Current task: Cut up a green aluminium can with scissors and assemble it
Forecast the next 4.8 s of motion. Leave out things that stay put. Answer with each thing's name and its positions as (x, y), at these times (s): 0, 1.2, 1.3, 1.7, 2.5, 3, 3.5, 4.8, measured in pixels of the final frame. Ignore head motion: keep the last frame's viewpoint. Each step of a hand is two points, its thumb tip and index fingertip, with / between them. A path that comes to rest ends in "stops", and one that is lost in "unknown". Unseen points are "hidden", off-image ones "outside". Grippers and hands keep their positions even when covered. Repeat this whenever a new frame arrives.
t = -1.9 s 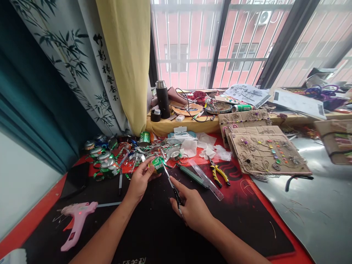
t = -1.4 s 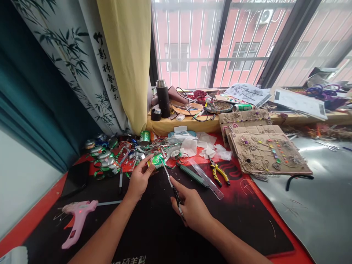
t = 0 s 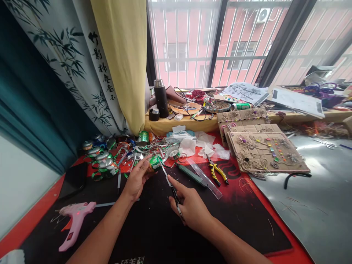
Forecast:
left hand: (149, 160)/(152, 155) (154, 165)/(152, 156) (155, 165)/(154, 157) (155, 166)/(154, 157) (152, 162)/(152, 156) (152, 163)/(153, 157) (153, 163)/(152, 156) (156, 166)/(154, 158)

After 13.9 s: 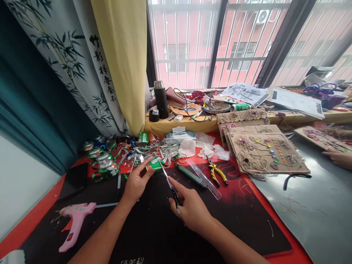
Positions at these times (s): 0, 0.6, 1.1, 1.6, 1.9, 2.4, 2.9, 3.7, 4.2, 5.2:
green aluminium can section: (155, 165) (154, 165) (155, 167) (156, 167) (155, 167) (157, 168) (157, 167) (159, 169) (157, 168) (164, 170)
black-handled scissors: (172, 188) (172, 187) (172, 188) (172, 188) (173, 188) (173, 188) (173, 187) (174, 187) (183, 173) (187, 172)
left hand: (154, 167)/(152, 157) (154, 167)/(152, 158) (156, 169)/(154, 159) (156, 170)/(155, 159) (156, 170)/(155, 159) (158, 171)/(156, 160) (157, 171)/(157, 160) (159, 173)/(158, 162) (153, 166)/(152, 159) (167, 170)/(168, 163)
right hand: (171, 201)/(167, 178) (171, 201)/(167, 178) (172, 202)/(168, 178) (170, 201)/(168, 177) (171, 201)/(167, 178) (171, 200)/(168, 176) (170, 200)/(168, 177) (171, 198)/(168, 176) (178, 182)/(181, 164) (180, 178)/(183, 162)

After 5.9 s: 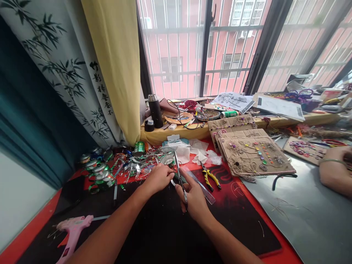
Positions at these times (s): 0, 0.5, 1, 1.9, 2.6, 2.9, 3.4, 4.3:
green aluminium can section: (158, 178) (158, 178) (158, 178) (154, 175) (147, 172) (145, 169) (145, 170) (142, 171)
black-handled scissors: (180, 180) (181, 180) (179, 179) (172, 186) (165, 186) (164, 185) (164, 191) (164, 192)
curved aluminium offcut strip: (173, 182) (163, 161) (163, 162) hidden hidden hidden hidden hidden
left hand: (175, 173)/(176, 177) (161, 156)/(163, 157) (155, 172)/(151, 162) (157, 182)/(153, 168) (151, 180)/(146, 164) (149, 178)/(144, 163) (148, 179)/(144, 163) (146, 179)/(141, 162)
right hand: (175, 185)/(178, 170) (174, 184)/(177, 169) (172, 186)/(176, 170) (164, 195)/(170, 177) (158, 201)/(165, 181) (159, 202)/(165, 182) (158, 207)/(163, 183) (157, 210)/(162, 186)

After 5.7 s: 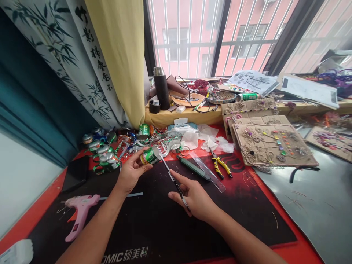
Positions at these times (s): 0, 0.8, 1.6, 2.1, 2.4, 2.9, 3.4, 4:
left hand: (153, 163)/(147, 146) (151, 161)/(148, 148) (146, 156)/(148, 158) (144, 153)/(144, 147) (142, 153)/(143, 150) (141, 152)/(144, 154) stops

